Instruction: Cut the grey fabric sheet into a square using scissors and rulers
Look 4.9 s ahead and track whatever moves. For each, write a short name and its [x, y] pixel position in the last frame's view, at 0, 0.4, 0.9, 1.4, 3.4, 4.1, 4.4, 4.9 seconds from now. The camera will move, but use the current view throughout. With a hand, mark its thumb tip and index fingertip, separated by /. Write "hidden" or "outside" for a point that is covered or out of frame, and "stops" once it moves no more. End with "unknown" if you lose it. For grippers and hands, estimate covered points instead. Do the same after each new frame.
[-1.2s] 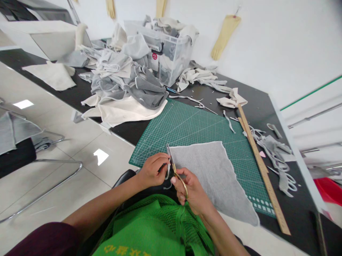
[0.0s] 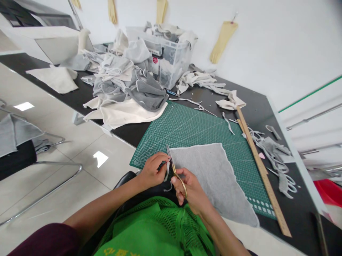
gold-handled scissors: [175, 171] [184, 166] [201, 148] [216, 133] [331, 160] [324, 163] [284, 144] [255, 143]
grey fabric sheet: [211, 178] [215, 177] [214, 179] [222, 171] [206, 159] [196, 147] [195, 147] [196, 142]
thin grey fabric strip: [167, 176] [164, 170] [171, 164] [181, 150] [250, 144] [259, 158] [254, 153] hidden
left hand: [165, 164]/[170, 162] [168, 147]/[169, 148] [184, 140]/[187, 140] [195, 119]/[196, 120] [190, 117]/[187, 118] [195, 132]/[199, 119] [200, 139]/[200, 126] [206, 140]/[194, 128]
right hand: [172, 177]/[174, 176] [189, 166]/[184, 168] [200, 150]/[201, 151] [218, 135]/[217, 135] [306, 160]/[302, 155] [300, 163]/[298, 160] [271, 151]/[267, 146] [252, 150]/[247, 148]

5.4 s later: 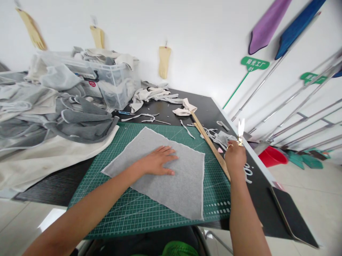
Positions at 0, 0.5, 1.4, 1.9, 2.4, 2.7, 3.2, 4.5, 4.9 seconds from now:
gold-handled scissors: [240, 139] [217, 139] [221, 137] [199, 144] [190, 152] [205, 143] [206, 145] [204, 146] [204, 146]
grey fabric sheet: [163, 171] [156, 161] stops
long wooden ruler: [222, 162] [222, 162] [231, 166] [193, 155] [172, 166] [171, 170] [173, 171] [172, 184] [175, 185]
short wooden ruler: [210, 143] [210, 143] [210, 143] [210, 143] [210, 143] [210, 143] [210, 143] [204, 137] [166, 140]
left hand: [175, 175]/[179, 159] [174, 165]/[169, 147] [183, 177]/[179, 155] [177, 158]/[180, 140] [168, 165]/[165, 165] [172, 177]/[161, 168] [172, 176]/[165, 168] [184, 190]/[179, 177] [191, 194]/[183, 181]
right hand: [231, 146]/[230, 143] [210, 147]/[211, 146] [219, 148]/[215, 143] [195, 153]/[197, 153] [189, 154]/[187, 153] [206, 150]/[204, 146] [207, 151]/[206, 153] [221, 145]/[224, 144] [177, 155]/[186, 158]

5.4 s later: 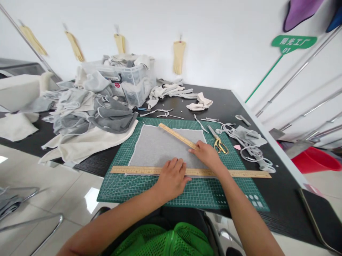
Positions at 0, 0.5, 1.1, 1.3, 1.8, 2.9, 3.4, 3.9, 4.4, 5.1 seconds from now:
long wooden ruler: [191, 172] [186, 174] [192, 175] [193, 174] [194, 175] [200, 176] stops
short wooden ruler: [182, 139] [182, 146] [148, 150] [146, 152] [138, 152] [154, 162] [158, 165] [160, 162] [158, 164] [154, 162]
left hand: [190, 178]/[186, 167] [179, 177]/[179, 175] [180, 178]/[175, 174] [180, 177]/[176, 175] [180, 178]/[180, 178] [184, 179]/[175, 176] [183, 180]/[180, 179] stops
right hand: [190, 150]/[196, 150] [196, 150]/[202, 151] [184, 154]/[190, 155] [184, 154]/[190, 156] [184, 154]/[190, 157] [195, 172]/[203, 169] [197, 173]/[206, 170] [198, 172]/[207, 170] [197, 172]/[207, 171] [199, 168]/[209, 169]

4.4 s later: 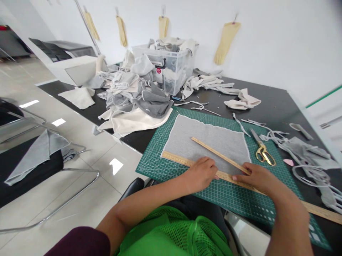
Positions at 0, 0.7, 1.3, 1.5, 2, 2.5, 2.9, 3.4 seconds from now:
short wooden ruler: [223, 156] [222, 154] [231, 161] [229, 160] [230, 161] [236, 161] [228, 160] [228, 160]
right hand: [233, 176]/[246, 178] [237, 172]/[251, 177] [250, 189]/[249, 182] [254, 192]/[253, 185] [257, 190]/[253, 184] [262, 186]/[262, 186] [252, 182]/[254, 185] [253, 185]/[253, 186]

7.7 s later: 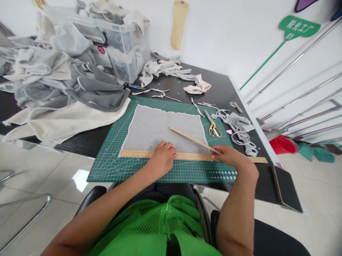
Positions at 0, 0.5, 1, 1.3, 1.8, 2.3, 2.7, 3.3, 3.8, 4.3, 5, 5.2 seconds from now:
short wooden ruler: [196, 141] [197, 141] [197, 141] [197, 142] [177, 132] [160, 130] [159, 130] [160, 132] [140, 123] [137, 122] stops
left hand: [175, 154]/[175, 157] [175, 154]/[175, 157] [175, 155]/[175, 157] [175, 155]/[176, 157] [174, 153]/[175, 149] [176, 152]/[174, 135] [172, 154]/[175, 138] [172, 153]/[175, 145] [144, 138]/[147, 135] [138, 136]/[143, 125] [134, 135]/[138, 124] [137, 137]/[138, 124]
right hand: [213, 157]/[212, 156] [214, 158]/[213, 156] [213, 159]/[213, 157] [213, 158]/[213, 156] [191, 138]/[190, 129] [172, 137]/[170, 133] [176, 145]/[176, 142] [181, 155]/[185, 157] stops

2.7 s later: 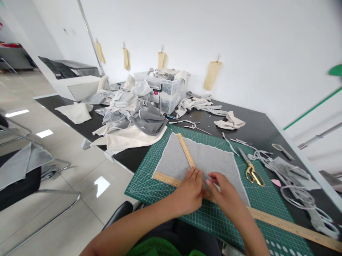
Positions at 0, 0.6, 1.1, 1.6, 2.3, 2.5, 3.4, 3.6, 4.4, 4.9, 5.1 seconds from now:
long wooden ruler: [238, 208] [234, 209] [234, 208] stops
short wooden ruler: [191, 161] [191, 163] [174, 151] [171, 148] stops
left hand: [202, 191]/[207, 174] [203, 190]/[206, 182] [176, 166]/[179, 164] [170, 162]/[176, 152] [167, 160]/[172, 150] [169, 163]/[172, 150] stops
right hand: [208, 182]/[207, 178] [211, 195]/[217, 200] stops

